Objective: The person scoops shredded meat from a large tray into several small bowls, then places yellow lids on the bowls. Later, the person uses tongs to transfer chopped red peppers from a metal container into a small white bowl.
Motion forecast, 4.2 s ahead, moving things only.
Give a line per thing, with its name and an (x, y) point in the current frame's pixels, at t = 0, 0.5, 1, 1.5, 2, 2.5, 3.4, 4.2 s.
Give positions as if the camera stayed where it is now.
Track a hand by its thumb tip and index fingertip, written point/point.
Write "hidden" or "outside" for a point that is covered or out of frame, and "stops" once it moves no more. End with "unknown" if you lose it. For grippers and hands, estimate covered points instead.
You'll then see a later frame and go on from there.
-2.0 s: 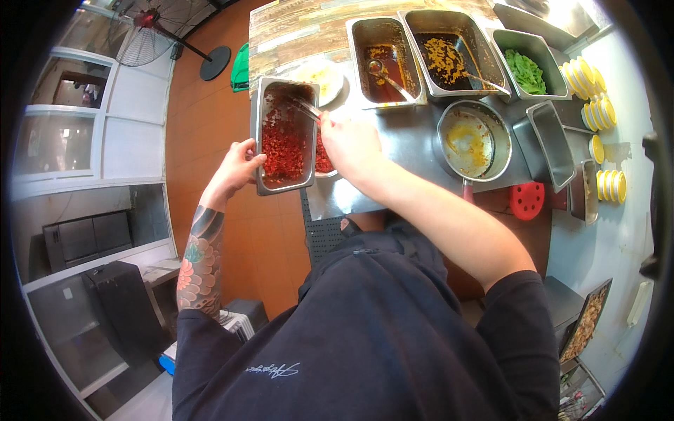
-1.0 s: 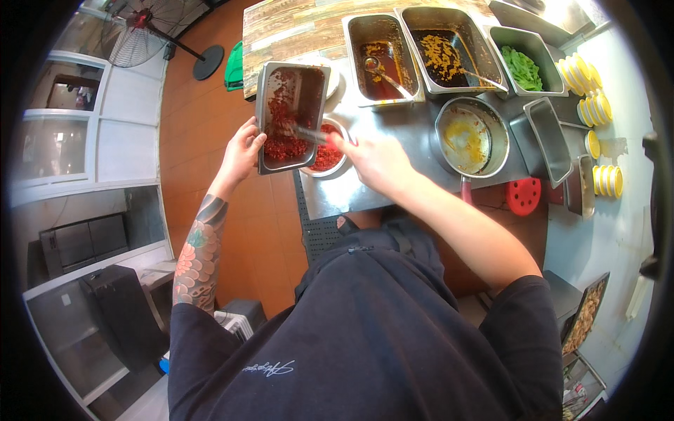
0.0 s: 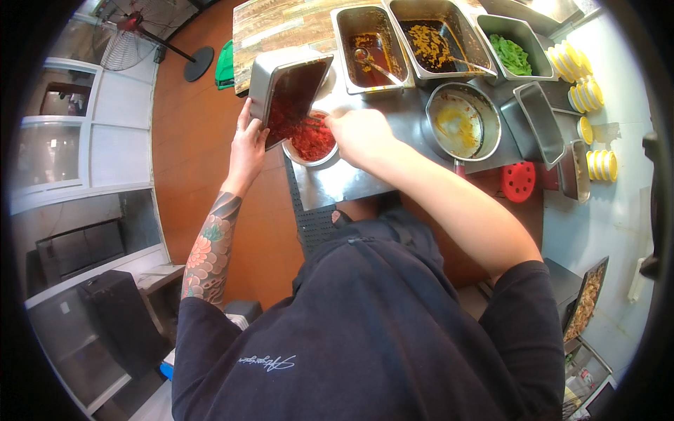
metal container of chopped red peppers: (288, 95) (301, 89) (306, 93) (297, 88) (265, 102) (241, 117) (244, 145) (263, 137)
red-handled metal tongs: (321, 124) (322, 130) (334, 129) (328, 147) (386, 179) (475, 143) (469, 145) (469, 145)
small metal spoon: hidden hidden hidden hidden hidden (297, 101) (297, 98) (277, 148)
left hand: (265, 131)/(261, 132) (272, 139)/(272, 137) (277, 139)/(274, 140) (276, 138)/(274, 139) (260, 140)/(258, 138) (237, 149)/(239, 153) (239, 175)/(242, 181) (251, 163)/(254, 167)
right hand: (343, 133)/(338, 126) (343, 143)/(339, 133) (345, 147)/(340, 132) (356, 178)/(343, 152) (400, 205)/(399, 175) (477, 173)/(489, 156) (294, 104)/(298, 100) (298, 149)/(289, 144)

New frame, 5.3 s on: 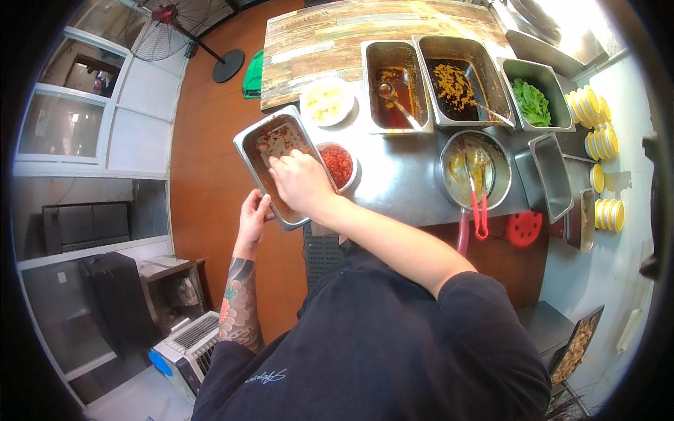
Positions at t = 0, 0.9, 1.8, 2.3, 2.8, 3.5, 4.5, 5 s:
metal container of chopped red peppers: (282, 164) (286, 169) (297, 180) (299, 187) (302, 185) (300, 179) (300, 173) (297, 171)
small metal spoon: (266, 166) (274, 161) (289, 150) (317, 154) (305, 140) (329, 137) (323, 135) (312, 162)
left hand: (268, 195)/(267, 200) (272, 198)/(272, 202) (275, 203)/(279, 199) (277, 202)/(281, 199) (280, 198)/(281, 200) (281, 194)/(280, 195) (281, 190)/(276, 192) (278, 192)/(274, 196)
right hand: (280, 184)/(280, 174) (286, 178)/(285, 171) (310, 163)/(305, 159) (333, 148)/(324, 149) (338, 137)/(323, 138) (352, 142)/(340, 139) (331, 152)/(330, 149) (322, 170)/(317, 163)

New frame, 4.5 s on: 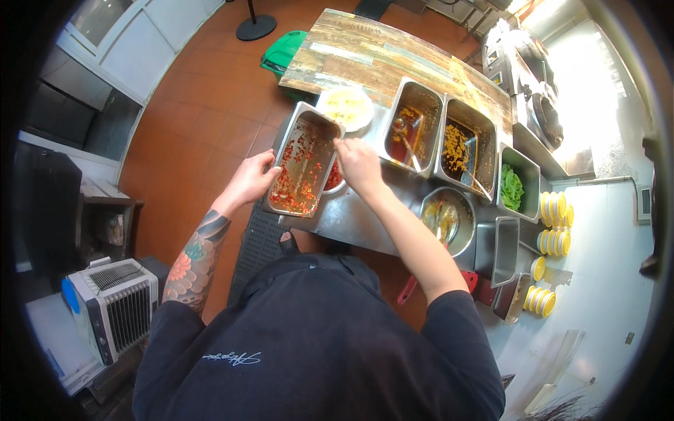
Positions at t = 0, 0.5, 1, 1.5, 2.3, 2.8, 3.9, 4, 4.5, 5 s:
metal container of chopped red peppers: (303, 160) (298, 156) (294, 159) (287, 159) (284, 161) (282, 159) (286, 155) (288, 153) (290, 148) (295, 145)
small metal spoon: (339, 137) (315, 155) (298, 162) (291, 190) (293, 155) (289, 193) (299, 135) (300, 130) (307, 148) (308, 166)
left hand: (278, 168)/(271, 168) (272, 168)/(265, 169) (265, 171)/(260, 176) (261, 171)/(254, 179) (258, 174)/(252, 180) (256, 174)/(250, 180) (259, 170)/(251, 178) (260, 167)/(254, 174) (265, 164)/(257, 170) (269, 161)/(262, 165)
right hand: (339, 155)/(339, 152) (321, 166)/(319, 158) (307, 178)/(303, 165) (307, 202)/(300, 190) (299, 178)/(296, 165) (297, 201)/(292, 187) (306, 164)/(305, 148) (307, 158)/(305, 143) (314, 170)/(311, 156) (317, 175)/(314, 159)

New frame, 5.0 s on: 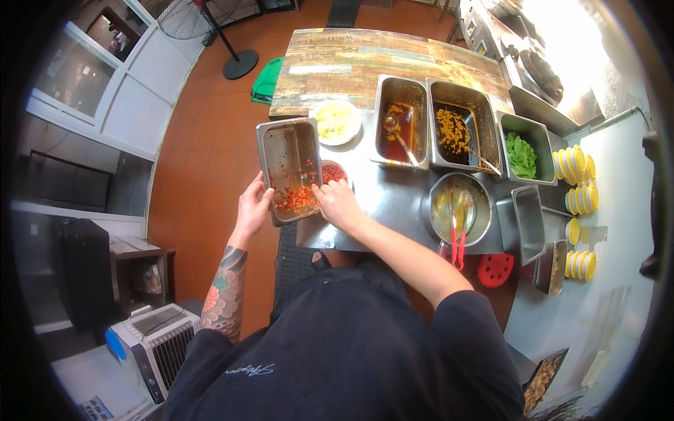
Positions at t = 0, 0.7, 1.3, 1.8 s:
small metal spoon: (309, 186) (323, 126) (313, 150) (332, 135)
left hand: (271, 190)/(266, 195) (274, 187)/(276, 184) (275, 191)/(274, 196) (276, 190)/(273, 198)
right hand: (319, 193)/(312, 179) (336, 146)/(331, 134) (333, 167)/(329, 156) (347, 157)/(343, 146)

